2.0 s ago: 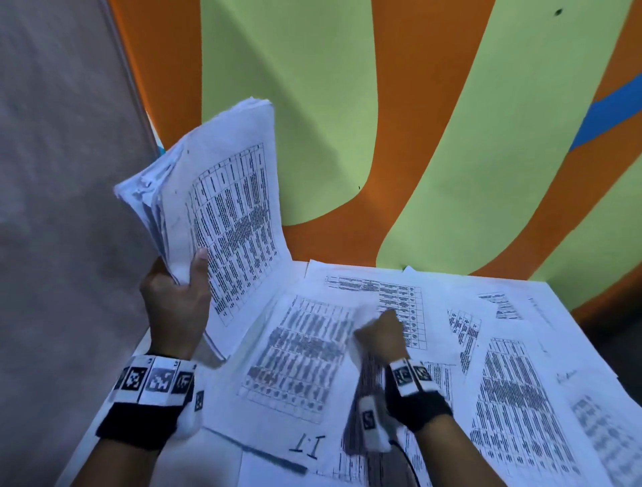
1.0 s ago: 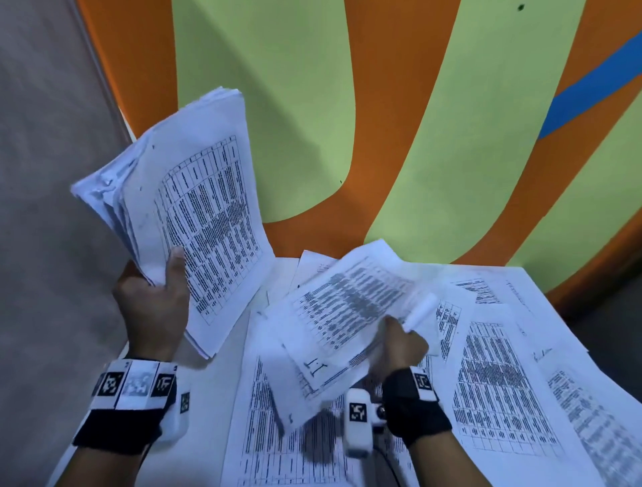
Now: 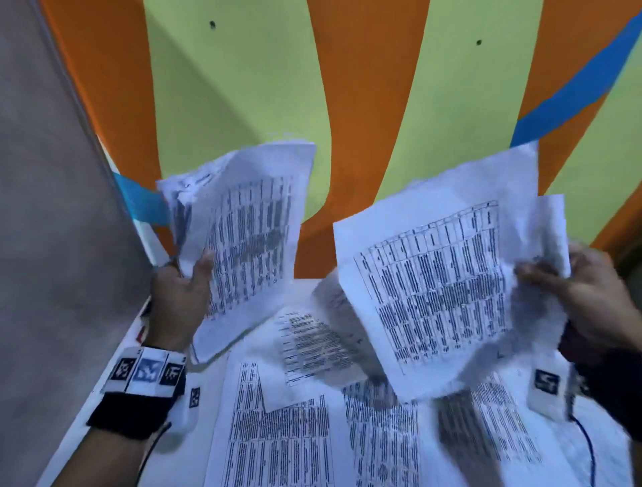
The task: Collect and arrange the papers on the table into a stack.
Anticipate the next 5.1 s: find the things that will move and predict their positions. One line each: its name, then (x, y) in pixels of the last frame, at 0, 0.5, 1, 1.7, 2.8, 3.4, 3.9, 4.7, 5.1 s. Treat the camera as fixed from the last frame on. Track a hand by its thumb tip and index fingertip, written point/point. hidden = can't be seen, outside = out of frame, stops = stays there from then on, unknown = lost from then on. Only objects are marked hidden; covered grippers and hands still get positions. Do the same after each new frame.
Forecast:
thick stack of printed papers: (244, 246) (347, 368) (356, 417) (355, 376) (391, 265) (393, 297) (386, 285) (273, 266) (227, 244)
printed sheets marked IT: (436, 286) (428, 297) (393, 305) (351, 345) hidden hidden hidden hidden hidden
printed table sheet: (311, 349) (311, 349) (311, 349) (311, 349) (311, 349) (311, 349) (311, 349) (344, 336) (324, 363)
left hand: (211, 247)/(209, 263) (339, 293)/(333, 298) (347, 361)/(337, 331) (310, 323)/(326, 335) (354, 277)/(337, 260) (348, 279)/(331, 264) (347, 284)/(327, 266) (259, 252)/(250, 274) (208, 243)/(195, 259)
right hand: (514, 272)/(518, 262) (475, 256)/(482, 254) (444, 283)/(445, 280) (396, 337)/(404, 338) (447, 268)/(455, 250) (446, 277)/(469, 243) (433, 281)/(441, 261) (378, 394)/(359, 359) (376, 365)/(367, 368)

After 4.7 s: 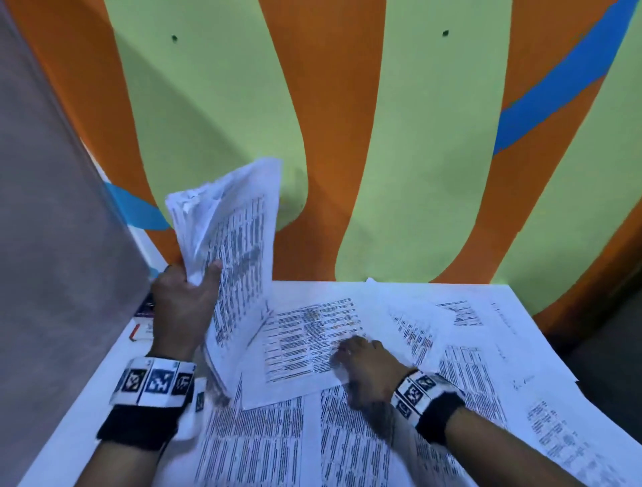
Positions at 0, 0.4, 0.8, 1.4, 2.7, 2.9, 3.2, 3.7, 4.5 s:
thick stack of printed papers: (233, 271) (183, 250) (155, 253) (155, 272) (163, 265) (170, 265) (169, 263) (201, 261) (220, 279)
printed table sheet: (311, 341) (282, 368) (273, 432) (256, 442) (311, 429) (320, 426) (355, 391) (350, 392) (352, 360)
printed table sheets: (261, 437) (261, 437) (261, 437) (261, 437) (236, 449) (244, 445) (287, 393) (286, 396) (343, 250)
printed table sheet: (413, 333) (413, 333) (413, 333) (413, 333) (413, 333) (413, 333) (336, 314) (339, 306) hidden
left hand: (217, 258)/(209, 280) (161, 250)/(152, 265) (133, 254)/(123, 262) (131, 275)/(125, 279) (138, 274)/(134, 276) (143, 274)/(139, 276) (146, 269)/(140, 271) (177, 266)/(173, 272) (202, 270)/(193, 287)
right hand: (355, 402)/(340, 365) (352, 371)/(342, 374) (338, 378)/(331, 357) (282, 399)/(317, 343) (382, 371)/(385, 374) (379, 366)/(383, 370) (414, 357)/(430, 360) (400, 348)/(428, 340) (399, 304)/(399, 291)

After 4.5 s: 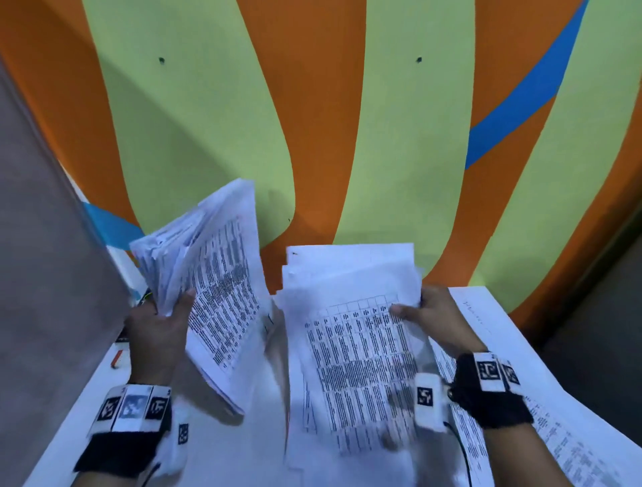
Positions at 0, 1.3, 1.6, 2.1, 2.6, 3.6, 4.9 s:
thick stack of printed papers: (214, 296) (340, 316) (350, 316) (346, 307) (352, 313) (319, 287) (291, 279)
printed sheets marked HR: (466, 432) (466, 432) (466, 432) (466, 432) (466, 432) (442, 410) (453, 349)
left hand: (195, 288)/(185, 306) (304, 306)/(285, 286) (310, 307)/(292, 287) (308, 296)/(291, 286) (328, 321)/(316, 324) (302, 296)/(290, 291) (276, 295)/(260, 286)
right hand: (390, 310)/(390, 298) (401, 291)/(444, 232) (415, 261)/(422, 222) (396, 288)/(412, 262) (394, 314)/(400, 307) (466, 412)/(503, 395) (468, 349)/(489, 362)

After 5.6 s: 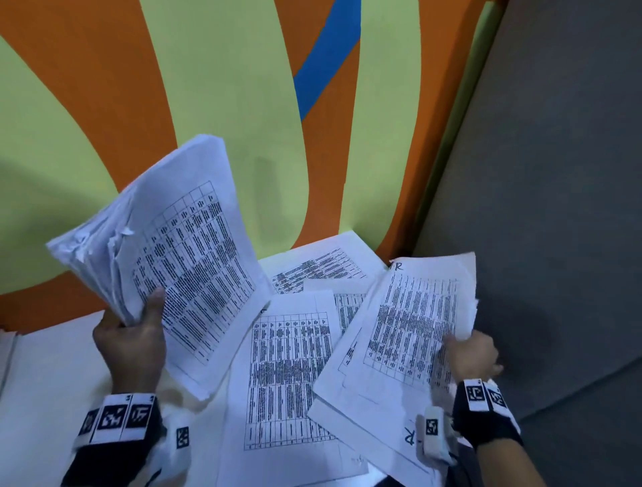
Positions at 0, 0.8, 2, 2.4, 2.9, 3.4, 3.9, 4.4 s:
thick stack of printed papers: (183, 269) (217, 338) (256, 304) (261, 308) (250, 283) (244, 290) (239, 283) (157, 290)
printed sheets marked HR: (411, 336) (309, 280) (252, 318) hidden hidden hidden hidden hidden
left hand: (161, 288)/(149, 290) (238, 310)/(234, 298) (215, 296)/(195, 277) (222, 301)/(212, 289) (213, 278)/(196, 267) (196, 277)/(181, 270) (203, 265)/(193, 277) (113, 287)/(111, 293)
right hand: (447, 339)/(458, 344) (342, 269)/(344, 269) (299, 267)/(311, 230) (316, 230)/(316, 192) (286, 268)/(305, 232) (300, 261)/(300, 257) (288, 252)/(296, 246) (307, 361)/(345, 307)

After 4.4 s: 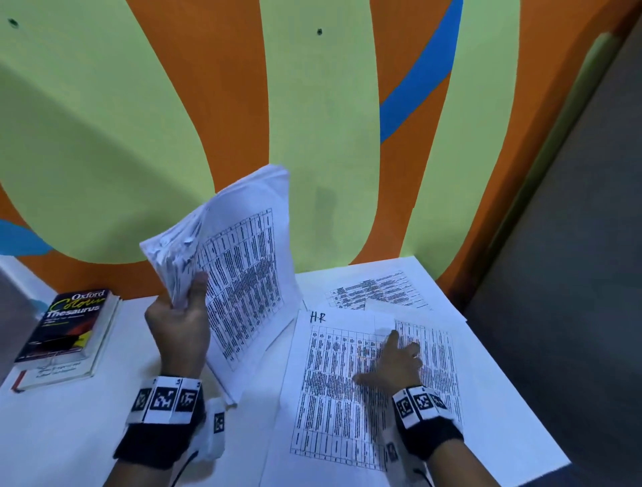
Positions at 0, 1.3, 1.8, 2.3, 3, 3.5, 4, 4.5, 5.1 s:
thick stack of printed papers: (236, 281) (214, 257) (229, 251) (245, 252) (256, 270) (296, 299) (285, 258) (275, 263) (280, 262)
printed sheets marked HR: (341, 394) (391, 333) (411, 300) (384, 287) (352, 253) (303, 290) hidden hidden hidden
printed sheet with handwriting: (379, 291) (379, 291) (379, 291) (327, 285) hidden hidden hidden hidden hidden
left hand: (204, 273)/(200, 277) (180, 251)/(166, 247) (200, 244)/(188, 242) (216, 243)/(210, 239) (245, 233)/(232, 255) (257, 258)/(266, 260) (249, 250)/(226, 246) (217, 246)/(217, 238) (226, 253)/(217, 244)
right hand: (353, 379)/(398, 332) (427, 310)/(430, 323) (421, 313)/(432, 317) (410, 292)/(421, 294) (382, 237)/(387, 218) (337, 262)/(340, 247) (321, 235)/(333, 208) (323, 219)/(336, 190) (325, 245)/(326, 232)

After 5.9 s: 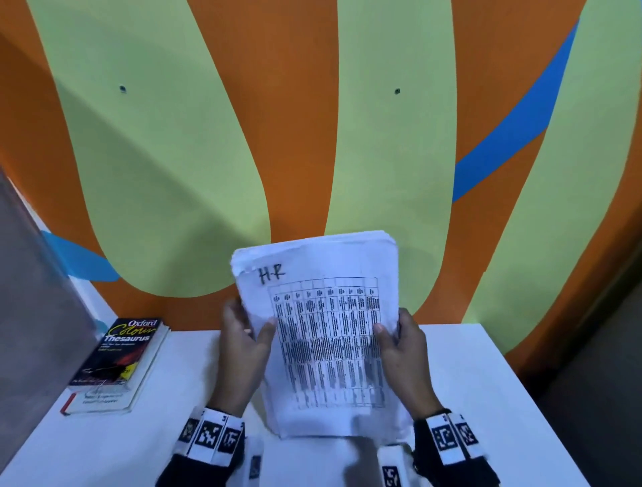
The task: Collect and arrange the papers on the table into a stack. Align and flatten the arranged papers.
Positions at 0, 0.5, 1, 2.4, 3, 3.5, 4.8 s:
thick stack of printed papers: (326, 336) (326, 335) (329, 338) (340, 381) (333, 367) (333, 376) (338, 345)
left hand: (275, 317)/(247, 296) (258, 297)/(262, 283) (237, 338)/(232, 325) (253, 353)/(251, 336) (256, 351)/(248, 330) (253, 348)/(243, 325) (274, 327)/(275, 308)
right hand: (378, 324)/(382, 329) (382, 320)/(392, 293) (406, 346)/(413, 354) (434, 334)/(430, 342) (412, 342)/(418, 326) (415, 357)/(416, 343) (368, 327)/(396, 267)

